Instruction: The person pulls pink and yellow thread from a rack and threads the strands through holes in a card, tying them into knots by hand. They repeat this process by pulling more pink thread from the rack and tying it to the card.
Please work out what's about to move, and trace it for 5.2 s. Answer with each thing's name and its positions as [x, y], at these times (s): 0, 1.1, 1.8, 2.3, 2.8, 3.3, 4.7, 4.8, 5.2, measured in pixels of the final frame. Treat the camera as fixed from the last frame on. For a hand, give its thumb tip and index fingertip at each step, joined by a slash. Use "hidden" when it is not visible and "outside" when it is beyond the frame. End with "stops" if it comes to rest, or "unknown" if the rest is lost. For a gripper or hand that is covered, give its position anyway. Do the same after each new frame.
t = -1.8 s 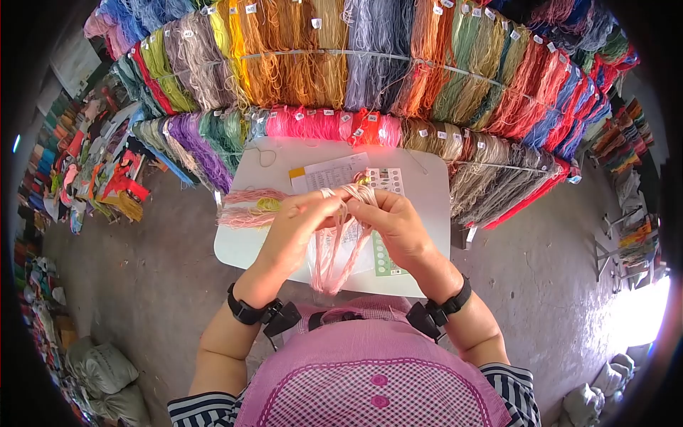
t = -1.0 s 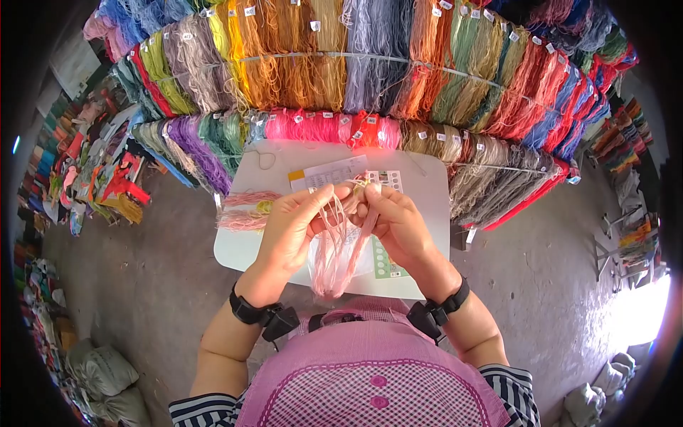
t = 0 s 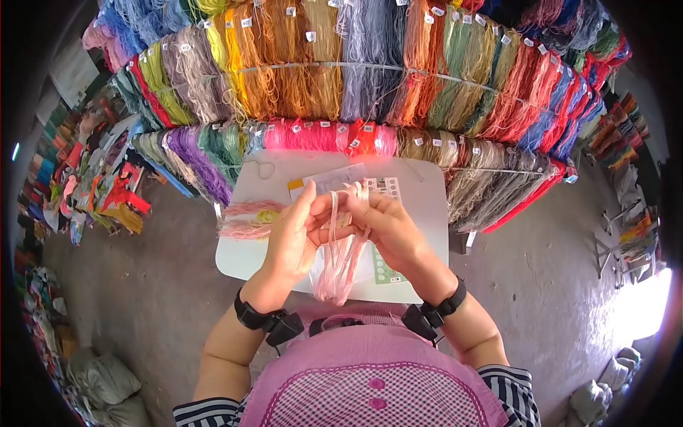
pale pink thread bundle: [341, 251] [508, 187] [489, 46] [466, 20] [499, 172] [527, 165] [480, 29] stops
left hand: [307, 181]/[344, 194] outside outside outside outside outside outside outside outside
right hand: [350, 207]/[337, 204] [542, 152]/[523, 138] outside outside [542, 161]/[542, 158] [553, 89]/[543, 79] outside stops

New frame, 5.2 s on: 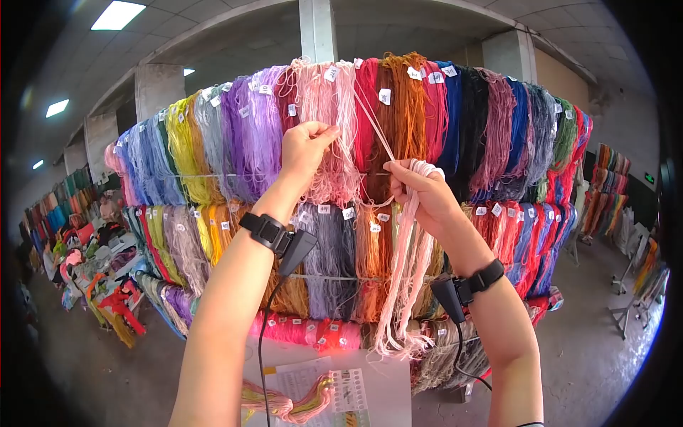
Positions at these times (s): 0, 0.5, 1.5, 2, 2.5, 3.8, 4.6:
pale pink thread bundle: [406, 256] [393, 264] [472, 406] [428, 400] [446, 382] [358, 398] [356, 403]
green and white card with holes: [350, 407] [350, 407] [350, 407] [350, 407] [350, 407] [360, 416] [362, 422]
left hand: [338, 130]/[337, 133] [370, 227]/[373, 223] [388, 304]/[400, 280] [397, 395]/[395, 396] [318, 363]/[313, 358] [347, 409]/[348, 404] [344, 404]/[348, 403]
right hand: [395, 164]/[389, 166] [365, 177]/[365, 180] [500, 384]/[499, 387] [445, 404]/[447, 404] [552, 357]/[551, 362] [356, 399]/[357, 398] [350, 407]/[355, 402]

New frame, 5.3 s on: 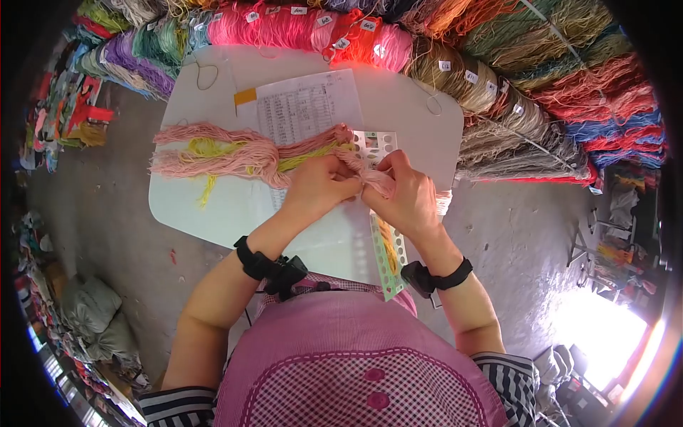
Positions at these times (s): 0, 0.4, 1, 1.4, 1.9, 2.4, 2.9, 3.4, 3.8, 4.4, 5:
pale pink thread bundle: [376, 180] [366, 171] [360, 173] [359, 180] [366, 189] [329, 180] [263, 172] [248, 203] [235, 201] [242, 194] [225, 192]
green and white card with holes: [382, 219] [381, 213] [368, 207] [367, 210] [359, 225] [352, 225] [348, 234] [367, 227] [365, 228] [370, 225] [362, 228]
left hand: [350, 181]/[347, 177] [322, 159]/[323, 168] [329, 163]/[330, 169] [343, 193]/[363, 182] [356, 195]/[364, 188] [313, 188]/[322, 183] [200, 168]/[223, 153] [265, 217]/[268, 202] [341, 211]/[324, 198] [330, 207]/[316, 191] [309, 195]/[297, 185]
right hand: [375, 186]/[388, 171] [372, 182]/[385, 172] [366, 180]/[370, 172] [361, 180]/[374, 163] [361, 190]/[372, 151] [351, 202]/[340, 172] [348, 206]/[339, 176] [350, 202]/[362, 196] [344, 202]/[346, 193] [359, 206]/[363, 197] [339, 207]/[335, 194]

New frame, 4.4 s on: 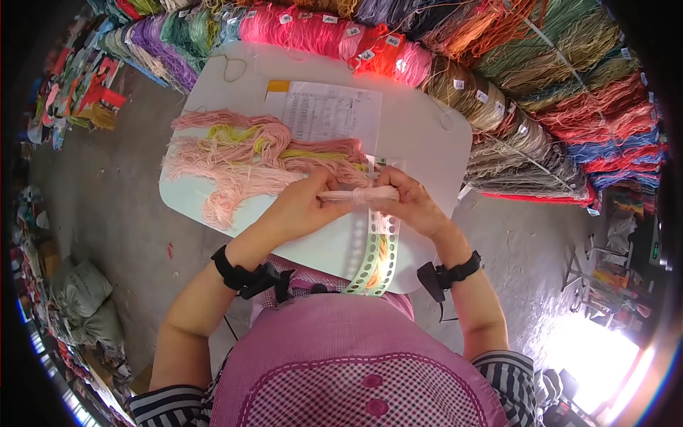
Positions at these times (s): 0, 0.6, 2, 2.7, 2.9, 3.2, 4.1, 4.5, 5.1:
pale pink thread bundle: [261, 185] [244, 181] [250, 165] [243, 169] [273, 163] [305, 165] [333, 165] [335, 176] [321, 171]
green and white card with holes: [381, 226] [373, 229] [373, 231] [380, 225] [404, 205] [423, 197] stops
pink and yellow thread bunch: [267, 139] [267, 139] [267, 139] [261, 138] [284, 138] [281, 138] [300, 140] [302, 140] [287, 140]
left hand: [346, 205]/[333, 189] [326, 192]/[315, 182] [347, 198]/[336, 190] [294, 189]/[308, 148] [320, 181]/[323, 144] [321, 183]/[331, 149] [335, 180]/[332, 162] [335, 191]/[335, 177] [342, 202]/[353, 181]
right hand: [373, 207]/[377, 199] [353, 207]/[351, 194] [355, 209]/[366, 176] [363, 205]/[357, 182] [383, 176]/[375, 154] unknown

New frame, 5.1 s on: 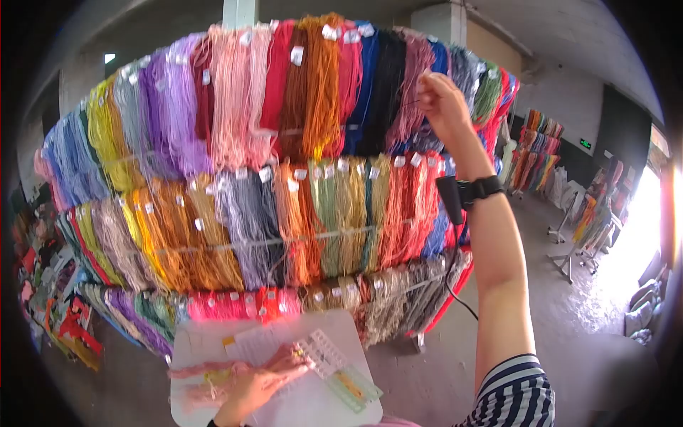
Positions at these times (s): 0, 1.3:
pale pink thread bundle: [267, 382] [254, 386]
black thread strand: [417, 83] [321, 362]
left hand: [281, 391]/[283, 379] [308, 370]/[312, 370]
right hand: [426, 76]/[421, 80] [323, 363]/[323, 361]

